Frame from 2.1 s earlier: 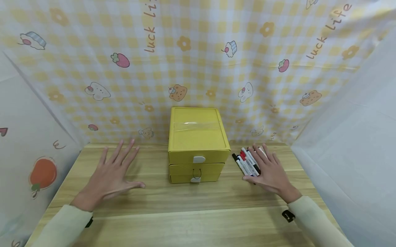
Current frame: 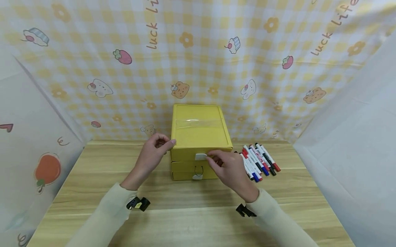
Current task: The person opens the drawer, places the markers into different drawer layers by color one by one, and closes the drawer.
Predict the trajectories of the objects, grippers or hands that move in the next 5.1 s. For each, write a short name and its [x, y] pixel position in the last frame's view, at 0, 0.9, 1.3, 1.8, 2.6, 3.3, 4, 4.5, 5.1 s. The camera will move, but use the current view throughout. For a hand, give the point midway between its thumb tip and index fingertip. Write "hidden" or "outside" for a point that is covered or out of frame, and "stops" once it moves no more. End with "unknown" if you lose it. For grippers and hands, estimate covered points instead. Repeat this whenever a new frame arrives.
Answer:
yellow top drawer with white handle: [200, 154] [201, 156] [201, 159] [202, 162] [202, 167] [203, 171] [203, 176] stops
right hand: [204, 158] [205, 161] [206, 165] [207, 171] [207, 184] [208, 195] [210, 205] [212, 206] [240, 161]

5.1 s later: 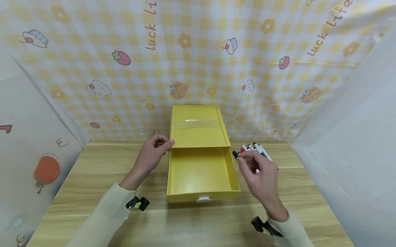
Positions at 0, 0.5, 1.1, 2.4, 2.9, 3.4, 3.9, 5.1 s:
white marker with black cap: [236, 156] [236, 156] [236, 156] [236, 156] [239, 164] [239, 164] [240, 163] [241, 161]
right hand: [238, 160] [243, 154] [250, 167] [244, 176] [243, 176] [244, 176] [246, 172] [252, 166]

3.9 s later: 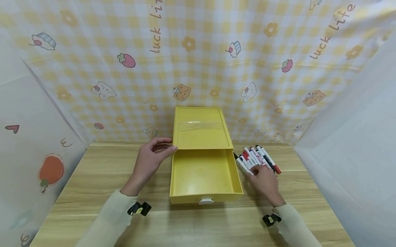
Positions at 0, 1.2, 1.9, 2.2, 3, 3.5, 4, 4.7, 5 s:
white marker with black cap: [244, 165] [248, 161] [253, 150] [253, 148] [227, 157] [212, 156] [204, 159] [195, 167] [193, 171]
right hand: [248, 175] [254, 168] [262, 159] [262, 156] [240, 164] [226, 160] [217, 162] [207, 171] [207, 178]

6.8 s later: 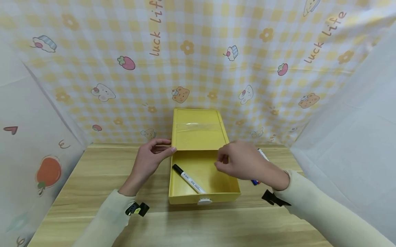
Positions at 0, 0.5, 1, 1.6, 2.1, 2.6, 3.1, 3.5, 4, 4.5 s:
right hand: [215, 166] [236, 156] [249, 159] [253, 164] [255, 167] [256, 168] stops

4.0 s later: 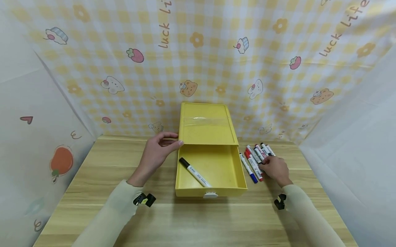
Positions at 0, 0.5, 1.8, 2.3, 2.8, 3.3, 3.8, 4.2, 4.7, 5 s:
white marker with black cap: [257, 158] [259, 157] [260, 154] [258, 152] [257, 151] [259, 147] [259, 143] [259, 141] [259, 138] [257, 135]
right hand: [261, 168] [262, 167] [266, 163] [264, 162] [263, 158] [265, 154] [265, 151] [266, 148] [268, 145] [266, 143]

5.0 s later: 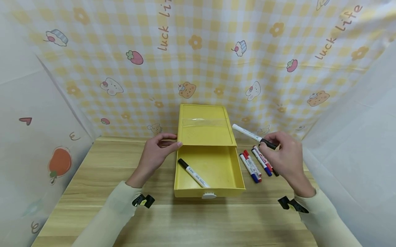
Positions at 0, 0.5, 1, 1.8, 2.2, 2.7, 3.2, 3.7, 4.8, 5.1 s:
white marker with black cap: [254, 137] [241, 142] [224, 150] [207, 156] [203, 156] [197, 163] [196, 168] [198, 171] stops
right hand: [264, 144] [251, 148] [234, 155] [214, 158] [210, 159] [209, 167] [205, 176] [207, 175] [252, 151] [261, 157]

